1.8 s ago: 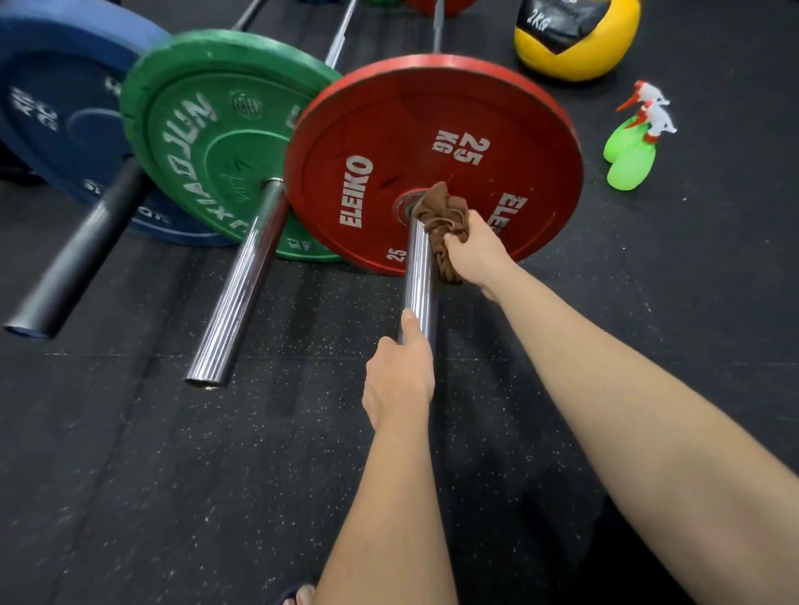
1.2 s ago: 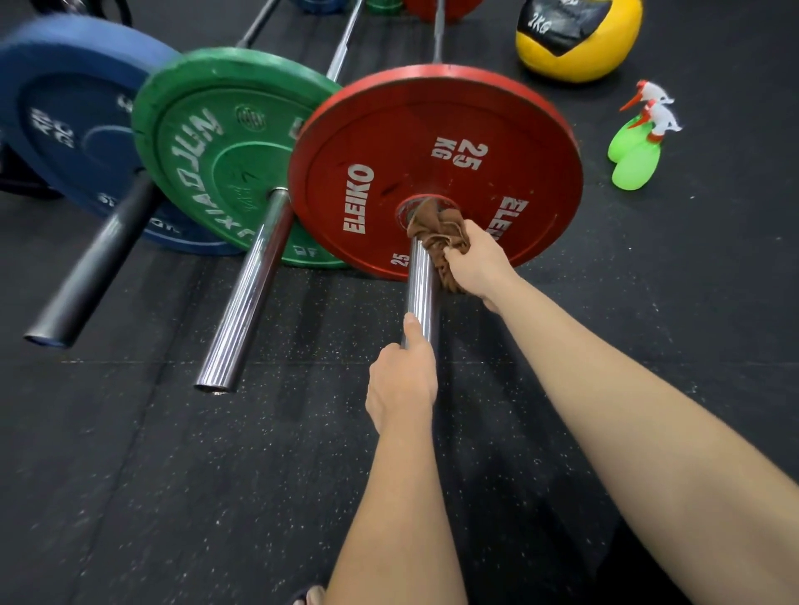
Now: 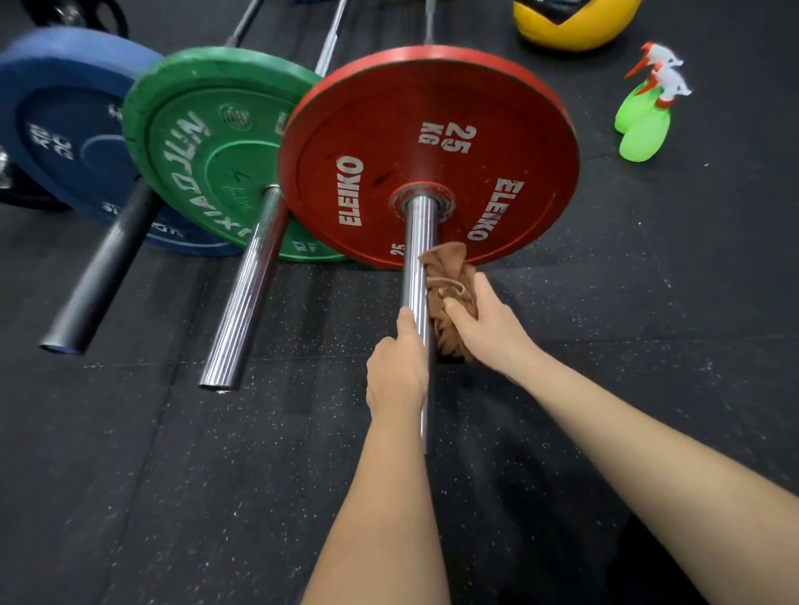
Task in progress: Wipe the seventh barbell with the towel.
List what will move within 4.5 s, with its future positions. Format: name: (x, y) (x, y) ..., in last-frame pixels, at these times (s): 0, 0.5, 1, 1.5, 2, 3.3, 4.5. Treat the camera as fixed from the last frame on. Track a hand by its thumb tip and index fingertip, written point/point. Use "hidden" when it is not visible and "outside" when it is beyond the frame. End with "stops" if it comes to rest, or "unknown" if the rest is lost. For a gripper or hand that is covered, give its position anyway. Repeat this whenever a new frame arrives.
brown towel: (449, 297) (450, 311) (450, 332) (463, 399) (478, 315) (366, 225) (398, 220)
left hand: (400, 309)/(400, 339) (403, 313)/(414, 336) (405, 321)/(410, 340) (401, 311)/(416, 330) (399, 314)/(411, 317) (355, 215)/(338, 195) (398, 217)/(400, 198)
right hand: (449, 297)/(452, 285) (452, 320)/(451, 309) (450, 335)/(455, 323) (449, 391)/(450, 371) (470, 287)/(469, 284) (414, 276)/(432, 284) (414, 272)/(433, 281)

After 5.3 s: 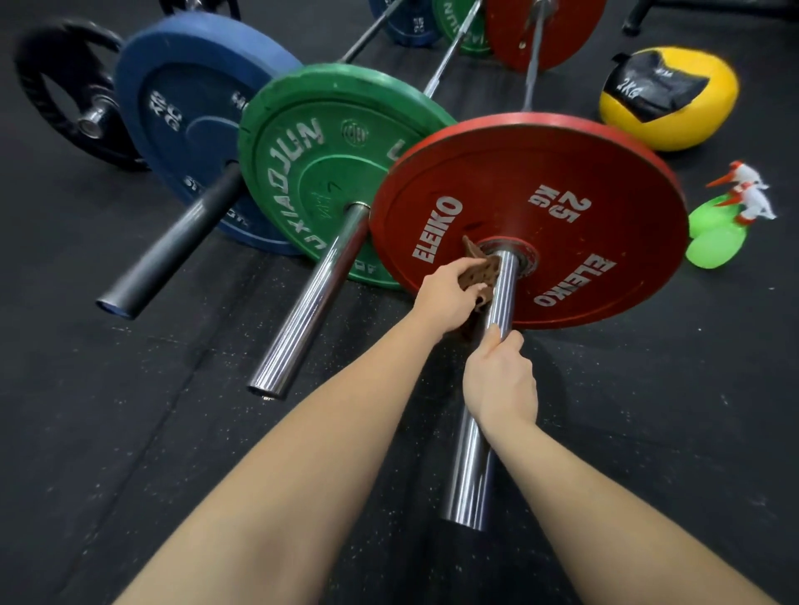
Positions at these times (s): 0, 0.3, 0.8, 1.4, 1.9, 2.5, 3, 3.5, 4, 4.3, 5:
brown towel: (477, 277) (461, 336) (468, 309) (457, 351) (462, 336) (455, 369) (439, 456) (448, 419) (417, 412) (435, 275) (475, 280)
left hand: (478, 285)/(486, 263) (466, 341)/(474, 312) (470, 318)/(473, 289) (461, 363)/(465, 331) (466, 351)/(470, 321) (468, 374)/(459, 339) (445, 459)/(447, 432) (451, 424)/(451, 400) (425, 401)/(415, 385) (437, 258)/(421, 247) (477, 246)/(471, 242)
right hand: (498, 326)/(503, 339) (502, 324)/(506, 338) (504, 323)/(503, 337) (505, 326)/(503, 333) (506, 325)/(501, 333) (508, 325)/(501, 330) (507, 329)/(505, 328) (506, 327)/(500, 330) (509, 333)/(514, 329) (501, 332)/(508, 326) (503, 346)/(508, 350)

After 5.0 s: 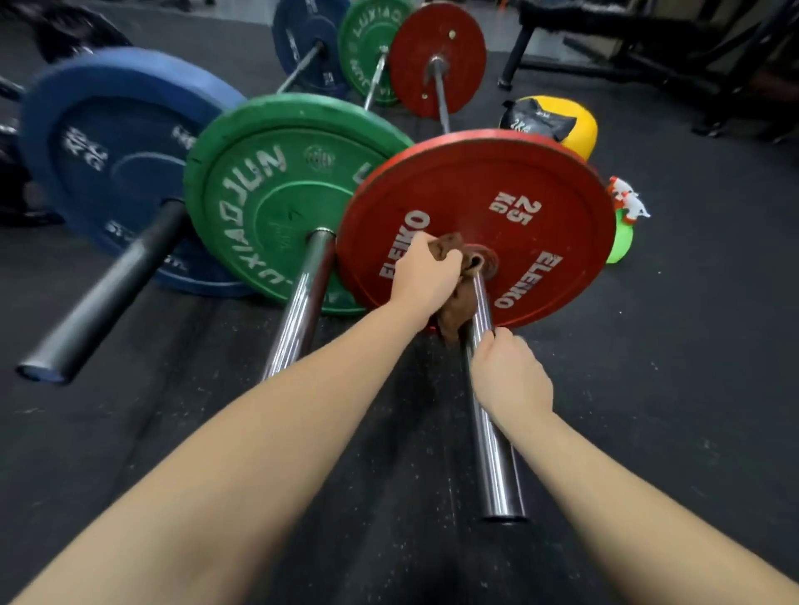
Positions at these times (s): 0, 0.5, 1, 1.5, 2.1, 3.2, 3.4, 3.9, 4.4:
brown towel: (456, 281) (305, 241) (320, 239) (320, 242) (325, 245) (325, 263) (324, 251) (326, 280) (316, 278)
left hand: (454, 248)/(446, 246) (305, 238)/(292, 213) (323, 235)/(321, 215) (340, 255)/(319, 224) (335, 247)/(314, 224) (334, 278)/(313, 254) (334, 263)/(301, 241) (326, 301)/(313, 269) (321, 287)/(294, 266)
right hand: (493, 337)/(495, 342) (340, 304)/(348, 306) (298, 335)/(310, 322) (300, 347)/(318, 319) (293, 350)/(298, 334) (294, 347)/(290, 335) (295, 348)/(285, 342) (298, 349)/(290, 339) (299, 359)/(300, 333)

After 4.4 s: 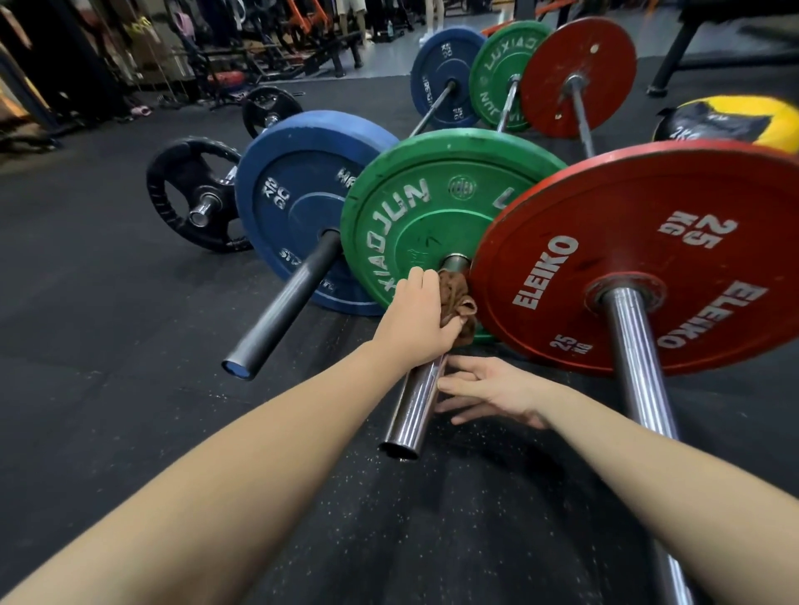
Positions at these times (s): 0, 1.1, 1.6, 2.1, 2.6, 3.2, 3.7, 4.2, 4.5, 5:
brown towel: (454, 306) (445, 310) (442, 339) (403, 399) (407, 331) (425, 302) (464, 304) (468, 302) (459, 314) (421, 312)
left hand: (459, 315)/(434, 293) (450, 314)/(424, 301) (446, 343)/(419, 324) (402, 402)/(383, 386) (423, 345)/(416, 330) (422, 288)/(442, 293) (466, 264)/(455, 287) (453, 260)/(463, 291) (440, 269)/(451, 301) (421, 266)/(444, 299)
right hand: (436, 386)/(433, 358) (438, 396)/(425, 369) (440, 403)/(426, 374) (464, 327)/(453, 340) (474, 326)/(476, 339) (426, 309)/(440, 309) (425, 313)/(449, 297) (424, 310)/(460, 284) (426, 311)/(434, 301) (424, 306)/(435, 297)

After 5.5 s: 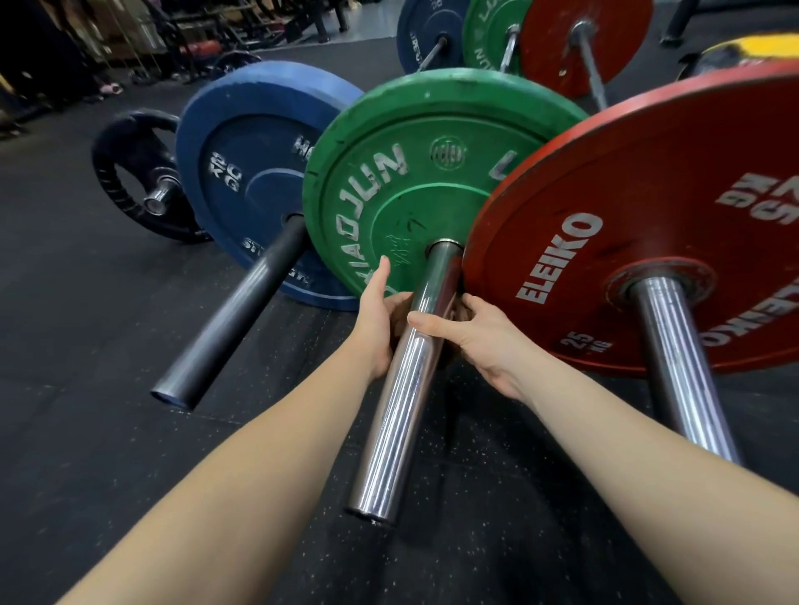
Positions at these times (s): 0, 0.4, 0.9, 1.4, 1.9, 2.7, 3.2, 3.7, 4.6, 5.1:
brown towel: (404, 322) (442, 357) (432, 404) (421, 468) (400, 517) (433, 330) (530, 305) (479, 279) (479, 274) (464, 286)
left hand: (399, 260)/(436, 308) (380, 271)/(411, 310) (385, 300)/(424, 349) (419, 365)/(418, 385) (418, 427)/(409, 430) (426, 263)/(423, 269) (412, 319)/(399, 319) (400, 315)/(406, 336) (407, 315)/(404, 328) (410, 311)/(416, 329)
right hand: (409, 313)/(453, 286) (402, 310)/(455, 320) (406, 311)/(448, 349) (401, 336)/(435, 350) (404, 352)/(431, 348) (487, 224)/(405, 311) (537, 287)/(544, 279) (466, 281)/(466, 264) (462, 283)/(470, 275) (453, 293)/(454, 276)

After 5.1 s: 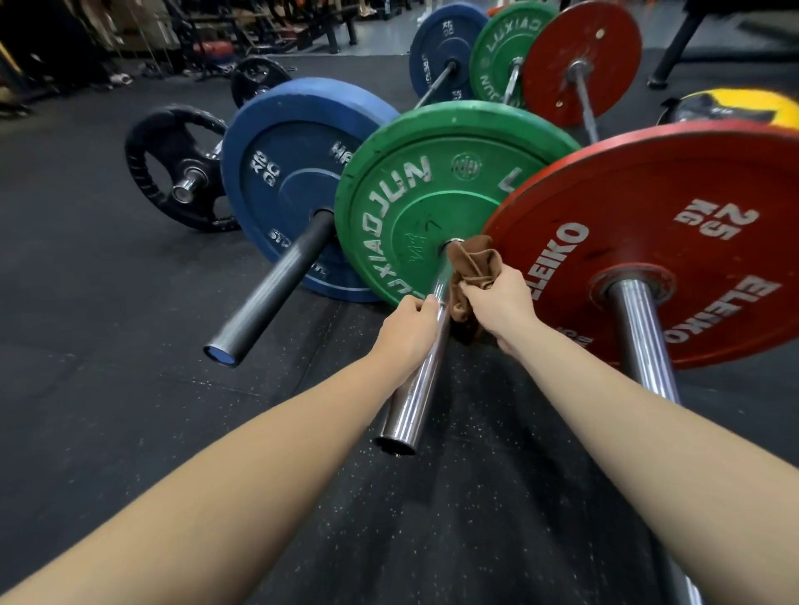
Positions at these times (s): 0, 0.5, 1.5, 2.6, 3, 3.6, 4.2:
brown towel: (473, 277) (466, 326) (460, 361) (452, 386) (451, 396) (441, 262) (348, 284)
left hand: (430, 293)/(431, 311) (426, 292)/(429, 312) (414, 305)/(414, 316) (432, 308)/(419, 340) (431, 310)/(422, 341) (380, 235)/(434, 292) (354, 280)/(347, 266)
right hand: (464, 282)/(465, 268) (452, 318)/(455, 309) (439, 345)/(450, 330) (435, 370)/(443, 359) (437, 376)/(446, 368) (445, 224)/(464, 223) (421, 304)/(462, 295)

